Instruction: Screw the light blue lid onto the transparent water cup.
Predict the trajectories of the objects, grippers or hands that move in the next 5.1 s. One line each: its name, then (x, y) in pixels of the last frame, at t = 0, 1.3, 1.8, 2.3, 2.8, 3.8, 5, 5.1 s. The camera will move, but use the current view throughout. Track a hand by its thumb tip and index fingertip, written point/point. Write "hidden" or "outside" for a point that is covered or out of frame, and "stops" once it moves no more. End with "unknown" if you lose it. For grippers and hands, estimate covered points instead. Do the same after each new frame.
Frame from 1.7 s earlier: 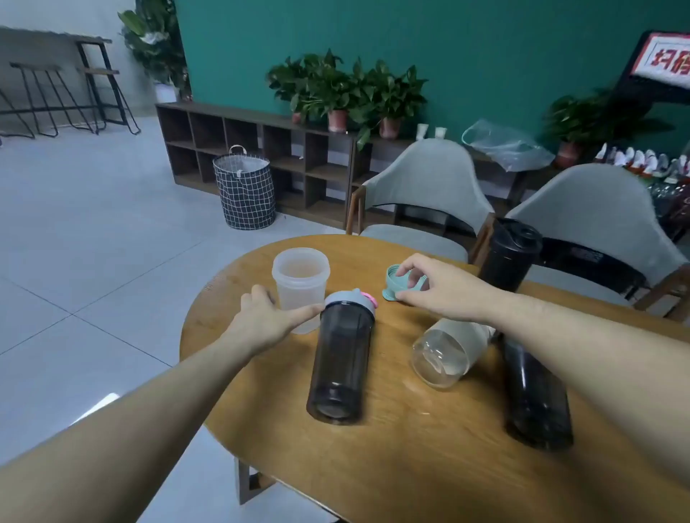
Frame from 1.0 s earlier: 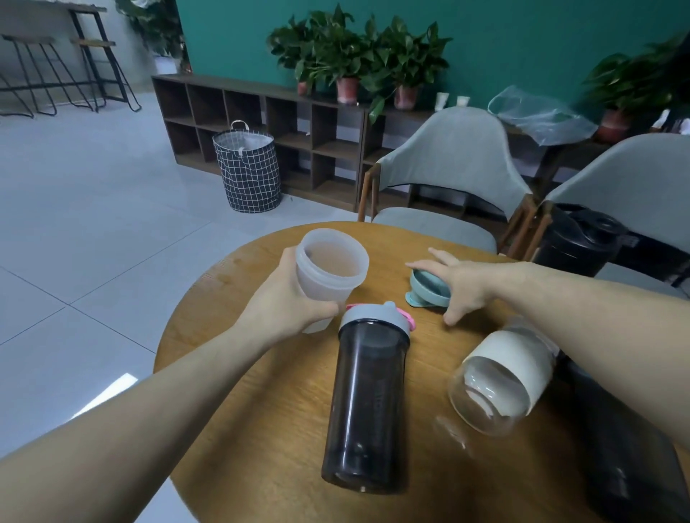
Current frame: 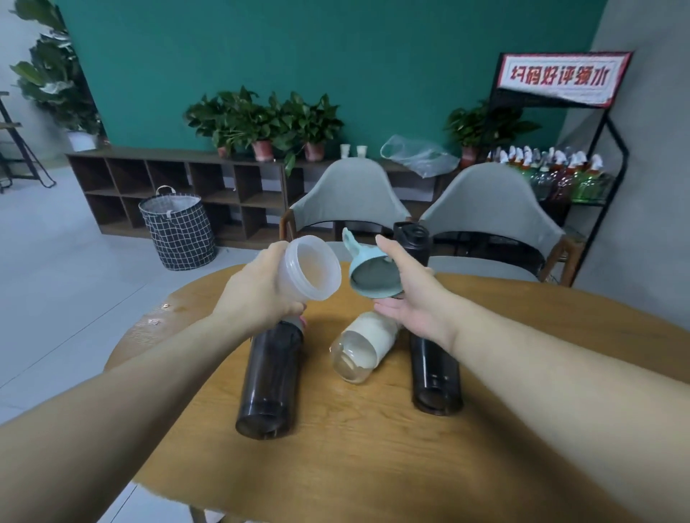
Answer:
translucent plastic cup: (304, 273) (366, 355) (320, 348) (331, 361) (314, 371) (351, 356) (388, 362) (390, 366)
light blue lid: (374, 271) (410, 339) (358, 322) (375, 351) (361, 365) (395, 345) (425, 311) (429, 317)
left hand: (306, 310)/(296, 248) (379, 397)/(380, 302) (331, 383)/(337, 290) (335, 399)/(355, 305) (318, 411)/(337, 317) (357, 396)/(375, 302) (418, 377)/(396, 290) (422, 387)/(397, 296)
right hand: (368, 239)/(388, 264) (386, 339)/(398, 312) (377, 320)/(406, 242) (356, 372)/(369, 336) (338, 370)/(324, 312) (372, 330)/(376, 326) (478, 262)/(441, 267) (482, 268)/(455, 269)

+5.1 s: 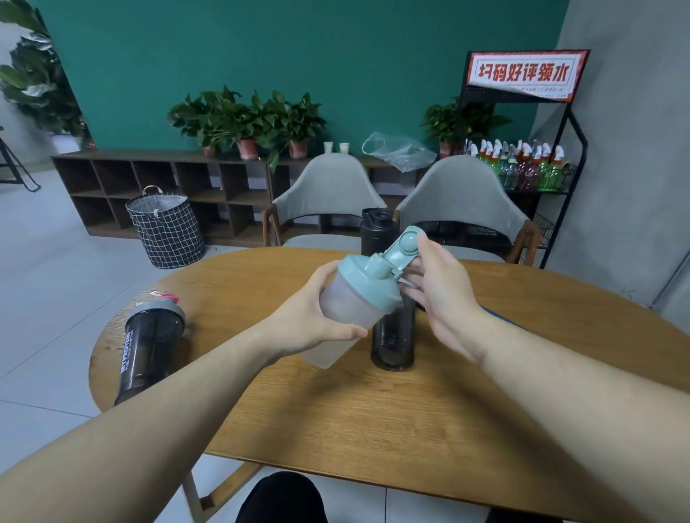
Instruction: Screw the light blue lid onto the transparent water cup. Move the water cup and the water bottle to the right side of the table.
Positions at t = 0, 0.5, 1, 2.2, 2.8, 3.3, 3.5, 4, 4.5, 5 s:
translucent plastic cup: (340, 318) (353, 304) (338, 306) (332, 335) (563, 292) (637, 290) (626, 285) (612, 292) stops
light blue lid: (374, 278) (372, 264) (355, 260) (326, 282) (588, 239) (661, 246) (646, 245) (634, 255) stops
smoky shaker bottle with grey and pink lid: (150, 346) (150, 346) (150, 346) (219, 298) (498, 234) (578, 257) stops
left hand: (365, 333)/(349, 262) (381, 318)/(348, 251) (350, 321)/(330, 248) (243, 296)/(196, 258) (518, 241)/(459, 208) (592, 274)/(549, 238) (586, 275)/(546, 239) (595, 281)/(551, 243) (580, 282)/(544, 249) (474, 288)/(464, 274)
right hand: (417, 235)/(397, 238) (380, 259)/(381, 230) (325, 284)/(376, 240) (308, 318)/(343, 252) (553, 267)/(595, 231) (626, 267)/(669, 246) (617, 266)/(653, 245) (603, 275)/(640, 255) (613, 299)/(650, 281) (521, 299)/(523, 277)

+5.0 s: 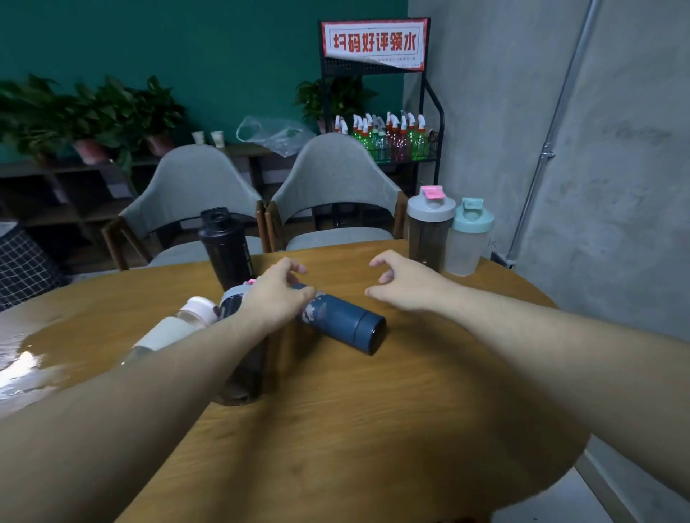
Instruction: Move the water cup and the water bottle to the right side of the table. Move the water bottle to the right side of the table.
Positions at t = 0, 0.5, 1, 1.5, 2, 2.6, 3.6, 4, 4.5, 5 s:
smoky shaker bottle with grey lid and pink loop: (241, 350) (244, 344) (236, 326) (268, 338) (300, 341) (371, 299) (454, 258) (459, 258) (455, 247) (455, 247)
dark blue patterned thermos: (339, 319) (326, 315) (355, 318) (370, 351) (400, 363) (446, 320) (503, 246) stops
clear bottle with white sleeve and cap: (167, 335) (167, 335) (167, 335) (167, 335) (167, 335) (167, 335) (167, 335) (167, 335) (167, 335) (195, 351)
left hand: (318, 287)/(307, 272) (273, 320)/(230, 282) (263, 296)/(239, 271) (302, 314)/(278, 276) (331, 319)/(303, 275) (394, 290)/(359, 256) (476, 267)/(433, 235) (474, 277)/(423, 238) (361, 315)/(343, 294) (228, 331)/(192, 295)
right hand: (364, 289)/(369, 262) (306, 320)/(324, 284) (346, 335)/(341, 297) (393, 345)/(346, 336) (380, 337)/(411, 292) (426, 311)/(465, 272) (483, 259)/(516, 219) (489, 277)/(525, 245) (406, 294)/(428, 272) (281, 302)/(305, 276)

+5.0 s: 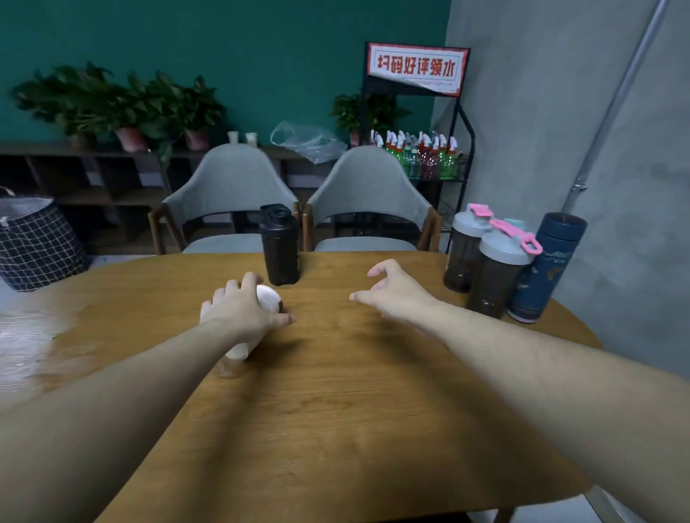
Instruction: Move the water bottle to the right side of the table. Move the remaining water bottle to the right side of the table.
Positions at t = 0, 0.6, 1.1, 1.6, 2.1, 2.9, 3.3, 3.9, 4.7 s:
clear bottle with white sleeve and cap: (246, 334) (234, 330) (222, 290) (272, 268) (416, 301) (524, 319) stops
black shaker bottle: (280, 245) (280, 245) (283, 243) (326, 256) (480, 289) (590, 316) (581, 315) (587, 323) (587, 323)
left hand: (296, 316)/(260, 280) (260, 303)/(229, 293) (238, 265)/(214, 249) (292, 254)/(266, 226) (457, 299)/(416, 254) (568, 328)/(532, 279) (567, 328)/(531, 281) (538, 299)/(487, 259) (388, 23)/(374, 37)
right hand: (349, 294)/(368, 273) (277, 260)/(306, 236) (262, 244)/(297, 225) (308, 252)/(339, 232) (463, 293)/(480, 264) (576, 320)/(592, 295) (567, 325)/(599, 297) (618, 330)/(650, 298) (373, 71)/(381, 65)

